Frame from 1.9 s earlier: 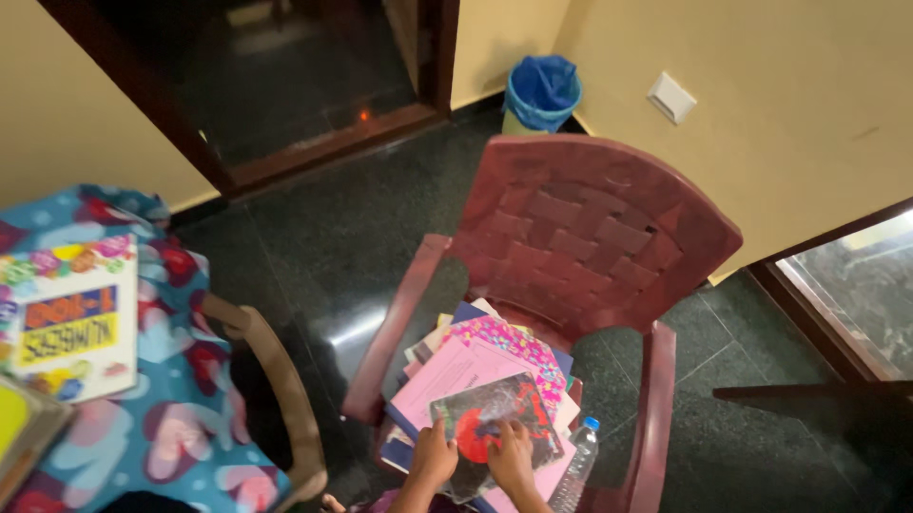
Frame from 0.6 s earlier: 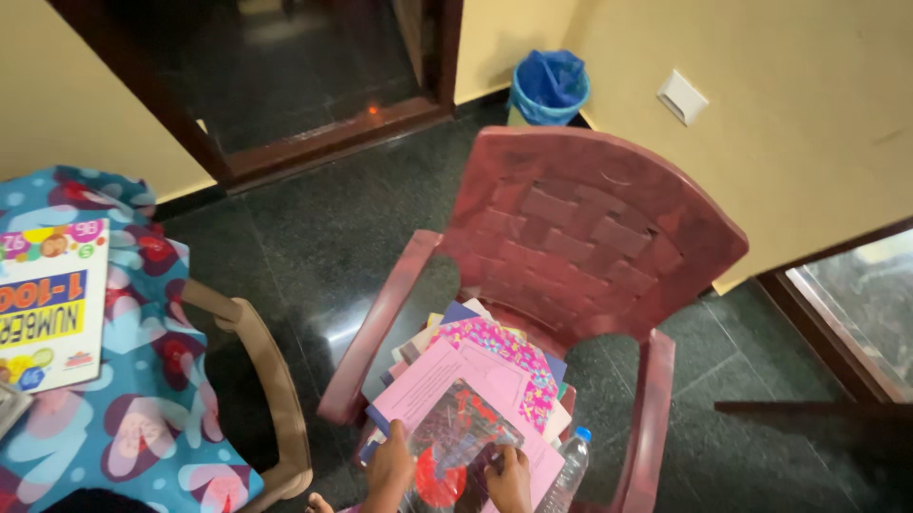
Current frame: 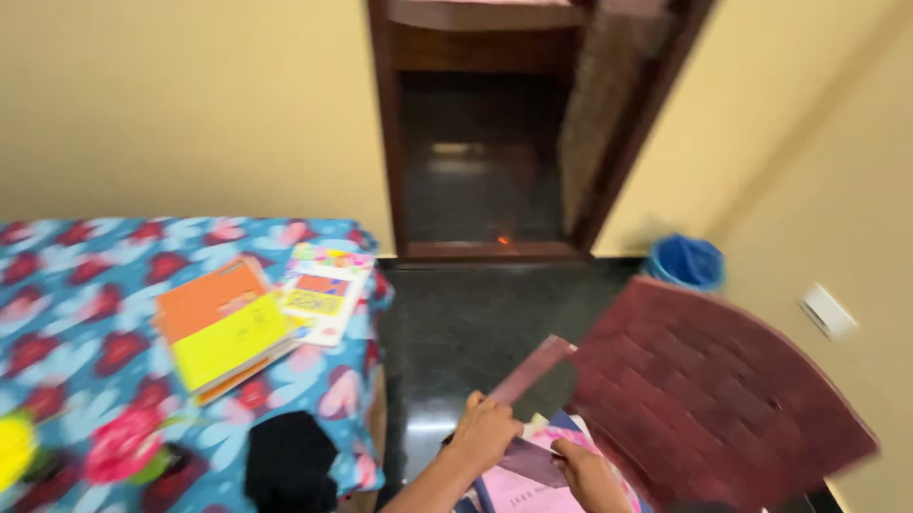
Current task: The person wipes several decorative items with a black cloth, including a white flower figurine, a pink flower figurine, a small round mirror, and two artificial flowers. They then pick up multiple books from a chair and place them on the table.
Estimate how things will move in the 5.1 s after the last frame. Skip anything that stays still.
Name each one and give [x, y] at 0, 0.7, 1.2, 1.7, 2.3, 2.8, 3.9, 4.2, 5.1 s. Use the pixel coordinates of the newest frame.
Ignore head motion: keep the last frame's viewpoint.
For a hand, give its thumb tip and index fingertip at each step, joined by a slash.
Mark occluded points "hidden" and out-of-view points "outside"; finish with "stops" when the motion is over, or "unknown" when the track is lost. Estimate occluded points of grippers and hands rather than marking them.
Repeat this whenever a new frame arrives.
dark notebook with red sun cover: [529, 459] [287, 304] [234, 312] [228, 316] [233, 310] stops
pink Theory Book: [525, 492] [525, 492] [525, 492] [525, 492] [525, 492] [525, 492] outside outside [498, 431]
left hand: [505, 440]/[513, 440] [258, 332]/[256, 319] [213, 340]/[216, 324] [231, 350]/[226, 337] [356, 370]/[350, 350] [436, 454]/[430, 424] outside outside outside/[442, 499]
right hand: [560, 462]/[554, 445] [332, 306]/[336, 298] [287, 314]/[295, 289] [278, 319]/[283, 295] [377, 351]/[384, 320] [478, 432]/[488, 398] outside/[587, 506] outside [537, 446]/[540, 460]

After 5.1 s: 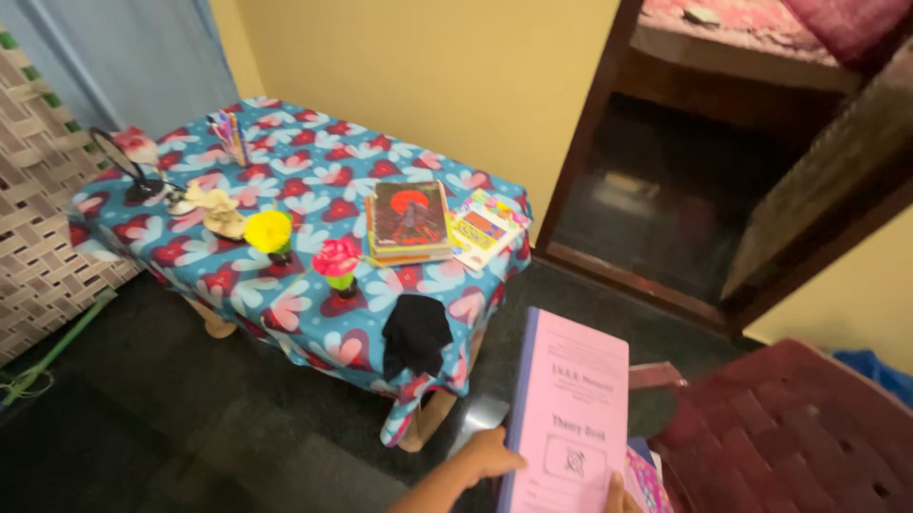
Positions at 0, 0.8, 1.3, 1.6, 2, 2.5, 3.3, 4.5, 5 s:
pink Theory Book: [571, 416] [460, 290] [490, 261] [499, 237] [488, 229] stops
left hand: [522, 465]/[503, 444] [432, 312]/[431, 308] [474, 291]/[459, 282] [480, 274]/[447, 263] [467, 274]/[465, 254] [467, 349]/[463, 317] [543, 460]/[539, 429] [522, 487]/[520, 477] [540, 450]/[533, 435]
right hand: [610, 437]/[604, 457] [511, 313]/[513, 336] [538, 277]/[530, 299] [541, 256]/[541, 278] [526, 263]/[536, 266] [490, 323]/[498, 302] [583, 466]/[589, 450] outside/[584, 499] [580, 498]/[579, 491]

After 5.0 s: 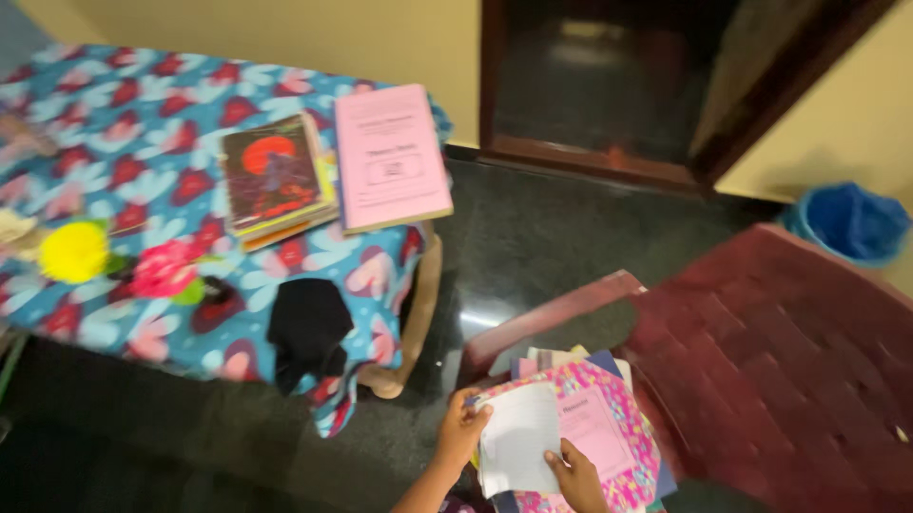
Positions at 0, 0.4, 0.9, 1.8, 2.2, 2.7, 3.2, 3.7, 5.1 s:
white lined paper: [519, 439] [410, 371] [323, 295] [305, 286] stops
pink floral record book: [588, 435] [588, 435] [588, 435] [552, 436] [552, 437] [564, 441] [609, 451] [567, 365] [336, 198]
left hand: [493, 408]/[484, 391] [370, 396]/[357, 374] [298, 341]/[282, 322] [481, 417]/[474, 385] [481, 415]/[475, 404] [506, 424]/[501, 415] [563, 444]/[565, 436] [493, 352]/[499, 346] [266, 204]/[236, 199]
right hand: [544, 444]/[546, 433] [434, 397]/[430, 389] [329, 315]/[326, 309] [552, 481]/[572, 477] [562, 485]/[594, 482] [589, 480]/[602, 492] [606, 455]/[594, 448] [576, 403]/[552, 396] [357, 232]/[368, 232]

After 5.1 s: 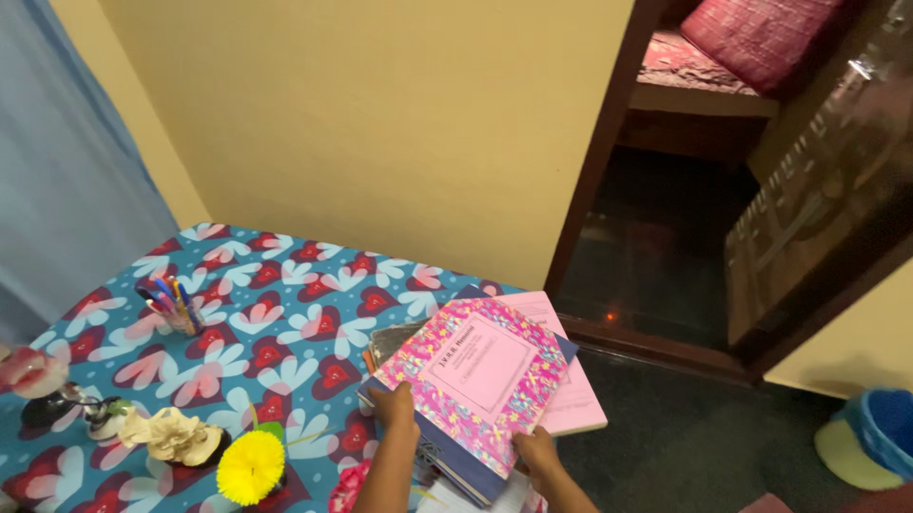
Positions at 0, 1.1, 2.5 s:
left hand: [408, 387]/[375, 379] outside outside
right hand: [510, 426]/[512, 423] outside outside

